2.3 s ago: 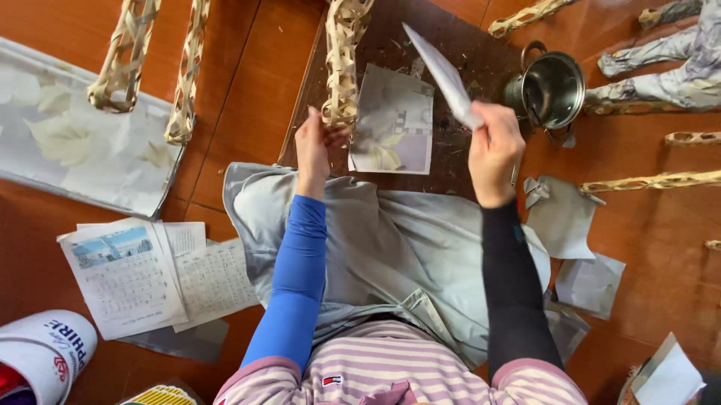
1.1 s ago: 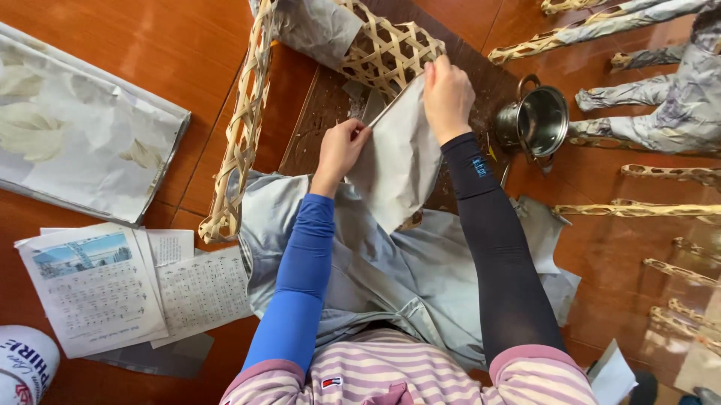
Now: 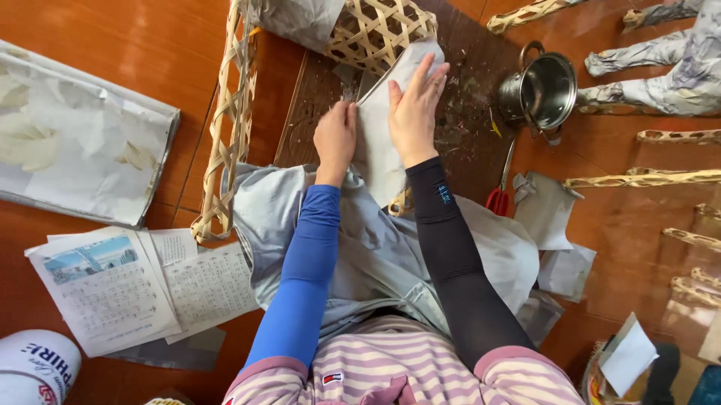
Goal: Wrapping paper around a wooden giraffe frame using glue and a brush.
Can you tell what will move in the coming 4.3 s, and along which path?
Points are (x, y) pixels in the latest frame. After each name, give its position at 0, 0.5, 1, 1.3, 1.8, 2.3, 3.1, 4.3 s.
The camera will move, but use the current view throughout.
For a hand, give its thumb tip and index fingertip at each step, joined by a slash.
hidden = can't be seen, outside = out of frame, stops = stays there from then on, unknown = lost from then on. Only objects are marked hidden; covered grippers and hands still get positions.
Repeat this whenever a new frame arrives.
woven bamboo giraffe frame: (366, 32) (359, 32) (365, 40) (366, 49) (368, 49) (361, 50) (367, 43) outside
grey paper sheet: (389, 124) (385, 111) (412, 109) (413, 117) (410, 123) (411, 118) (415, 115) (328, 41)
grey paper sheet with leaf print: (360, 94) (360, 94) (360, 94) (360, 94) (360, 94) (360, 94) (360, 94) (388, 109)
left hand: (353, 103)/(349, 104) (397, 114)/(392, 85) (416, 121)/(392, 86) (416, 120)/(408, 107) (413, 121)/(410, 111) (396, 116)/(404, 122) (401, 121)/(388, 96) (317, 23)/outside
right hand: (391, 79)/(434, 53) (395, 83)/(440, 62) (433, 109)/(405, 106) (439, 155)/(423, 146) (422, 142)/(421, 136) (413, 121)/(410, 122) (418, 139)/(418, 135) (381, 145)/(383, 125)

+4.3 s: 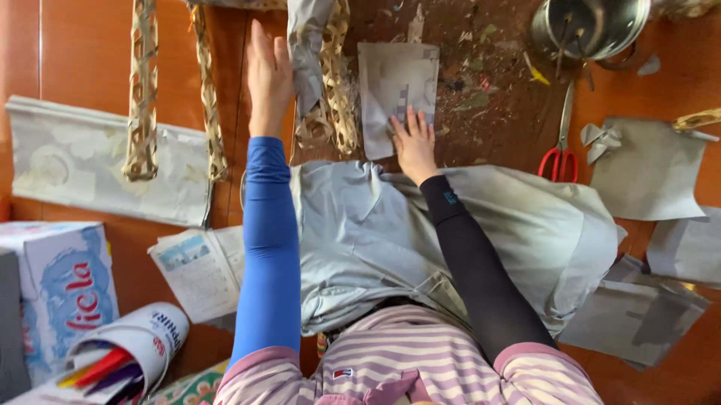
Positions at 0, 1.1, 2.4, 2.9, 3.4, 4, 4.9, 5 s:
woven bamboo giraffe frame: (270, 9) (246, 10) outside (215, 12) outside (312, 128) stops
grey paper sheet: (306, 51) (306, 51) (248, 2) (246, 15) (283, 127) stops
grey paper sheet with leaf print: (398, 97) (381, 107) (381, 107) (381, 107) (381, 107) (390, 119) (390, 128) (390, 130)
pair of glue brush sticks: (571, 51) (558, 59) (296, 59) (344, 59) (567, 57) (584, 83) (367, 190) (367, 200)
left hand: (282, 42)/(258, 22) (376, 154)/(372, 147) (272, 52)/(266, 46) (294, 56)/(249, 30) (243, 21)/outside (368, 163)/(355, 164) (355, 165)/(359, 163) (354, 162)/(360, 162)
right hand: (392, 137)/(391, 116) (561, 100)/(556, 101) (353, 92)/(351, 79) (390, 113)/(387, 106) (562, 113)/(569, 99) (569, 104)/(564, 102) (402, 232)/(395, 203) (399, 242)/(396, 217)

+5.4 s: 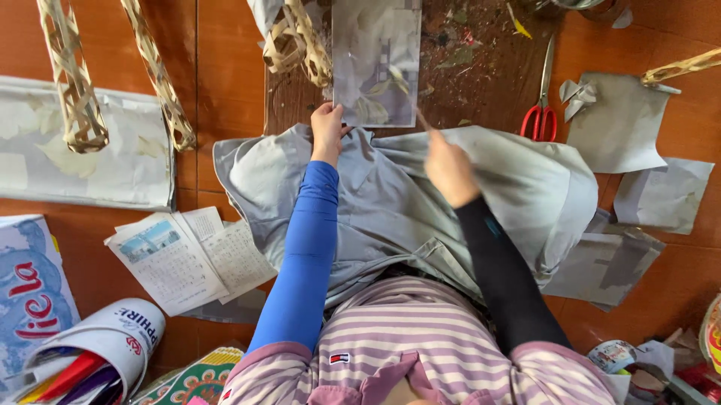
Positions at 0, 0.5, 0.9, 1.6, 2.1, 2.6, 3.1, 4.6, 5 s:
woven bamboo giraffe frame: (297, 43) (297, 43) (297, 43) (297, 43) (297, 43) (297, 43) outside outside outside
grey paper sheet with leaf print: (376, 63) (374, 62) (373, 61) (374, 54) (387, 40) (417, 0) (454, 76) (300, 53) (288, 26)
pair of glue brush sticks: (412, 101) (419, 67) (385, 135) outside (535, 26) stops
left hand: (341, 103)/(346, 101) (339, 104)/(346, 99) (337, 100)/(344, 99) (346, 100)/(350, 105) (352, 92)/(357, 104) (223, 130)/(231, 132) (104, 44)/(110, 40) (207, 10)/(196, 6) (220, 10)/outside
right hand: (431, 142)/(430, 135) (422, 106)/(420, 103) (407, 173)/(406, 161) (559, 11)/(531, 16) (365, 119)/(366, 88) (447, 31)/(444, 23) (504, 102)/(503, 103) outside (231, 73)/(197, 16)

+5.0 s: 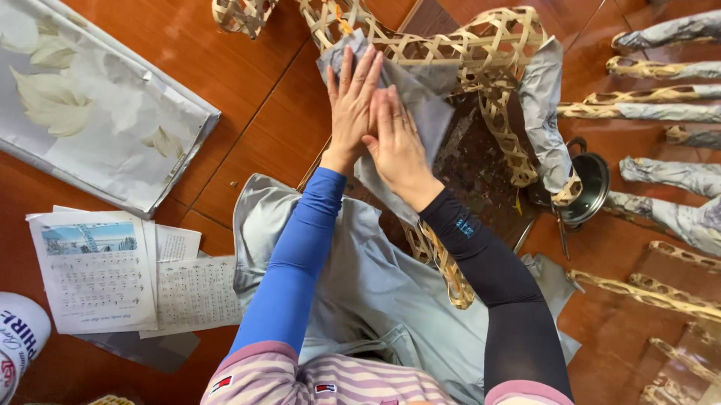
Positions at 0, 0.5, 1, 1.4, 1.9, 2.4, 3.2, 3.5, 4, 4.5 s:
woven bamboo giraffe frame: (445, 56) (448, 58) (443, 52) (456, 54) (444, 69) (427, 69) (419, 77) (418, 77) (416, 95) (432, 11)
grey paper sheet with leaf print: (394, 118) (381, 135) (363, 90) (382, 115) (379, 95) (355, 81) (352, 86) (348, 90) (362, 47) (362, 47)
left hand: (379, 87)/(378, 52) (381, 85)/(366, 47) (384, 99)/(355, 68) (389, 101)/(356, 69) (387, 108)/(356, 80) (388, 165)/(408, 160) (377, 136)/(362, 126) (378, 106)/(382, 115) (361, 143)/(329, 136) (361, 176)/(349, 128)
right hand: (367, 134)/(385, 90) (381, 131)/(376, 115) (386, 119)/(384, 109) (462, 161)/(442, 176) (427, 148)/(402, 138) (373, 161)/(369, 121) (392, 189)/(393, 158) (388, 199)/(384, 174) (451, 247)/(420, 202) (552, 234)/(526, 167)

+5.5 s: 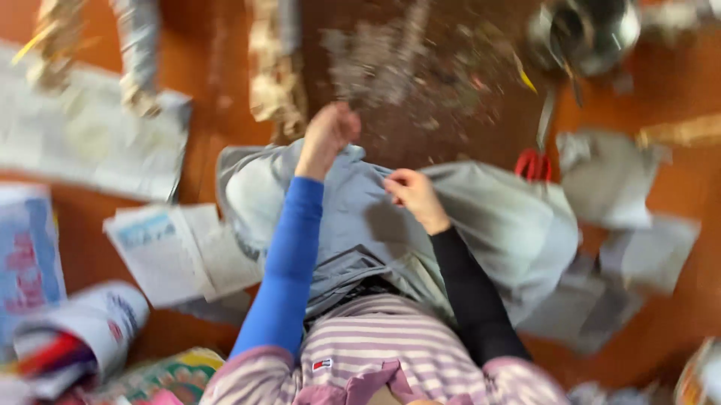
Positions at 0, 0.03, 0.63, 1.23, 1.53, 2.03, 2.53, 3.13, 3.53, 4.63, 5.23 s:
grey paper sheet with darker band: (651, 253) (651, 253) (651, 253) (651, 253) (697, 283) (703, 286) outside (439, 95) (427, 107) (380, 83) (374, 81)
pair of glue brush sticks: (567, 65) (567, 65) (567, 65) (567, 65) (567, 65) (567, 65) (567, 65) (567, 65) (583, 50) (428, 113) (363, 135)
left hand: (327, 105)/(340, 103) (346, 116)/(355, 114) (261, 137)/(246, 142) (375, 177)/(375, 167) (368, 177)/(368, 166) (353, 161)/(354, 156) (378, 151)/(381, 148) (382, 142)/(382, 133) (377, 134)/(380, 135) (350, 112)/(355, 116) (347, 126)/(355, 128)
right hand: (390, 180)/(390, 184) (388, 179)/(389, 186) (570, 224)/(568, 220) (574, 275)/(604, 271) (591, 267)/(600, 266) (584, 252)/(607, 249) (624, 214)/(674, 208) (405, 168)/(386, 159) (575, 78)/(585, 77) (447, 160)/(440, 131) (383, 177)/(379, 153)

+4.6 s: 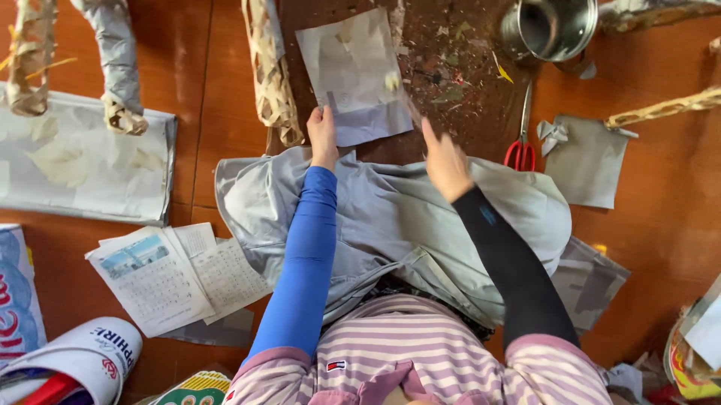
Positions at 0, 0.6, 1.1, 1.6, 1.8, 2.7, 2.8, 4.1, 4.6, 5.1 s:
woven bamboo giraffe frame: (266, 56) (266, 56) (266, 56) (266, 56) (266, 56) (266, 56) (266, 56) (35, 43) (65, 36) (65, 36)
grey paper sheet with darker band: (354, 77) (348, 73) (353, 81) (351, 61) (352, 71) (337, 107) (335, 112) (295, 347) (217, 115) (177, 58)
pair of glue brush sticks: (408, 104) (342, 134) (378, 147) (361, 124) (393, 76) (512, 50) (524, 82) stops
left hand: (328, 104)/(333, 108) (326, 118)/(335, 119) (328, 120)/(334, 118) (328, 118)/(333, 119) (329, 121)/(332, 122) (326, 132)/(331, 133) (329, 134)/(334, 133) (262, 44)/(261, 43) (159, 70)/(207, 62) (182, 78)/(173, 64)
right hand: (432, 149)/(423, 120) (369, 174)/(361, 150) (414, 182)/(408, 159) (396, 163)/(388, 138) (405, 116)/(402, 107) (544, 60)/(514, 49) (477, 92)/(454, 88) (415, 207)/(385, 205) outside outside

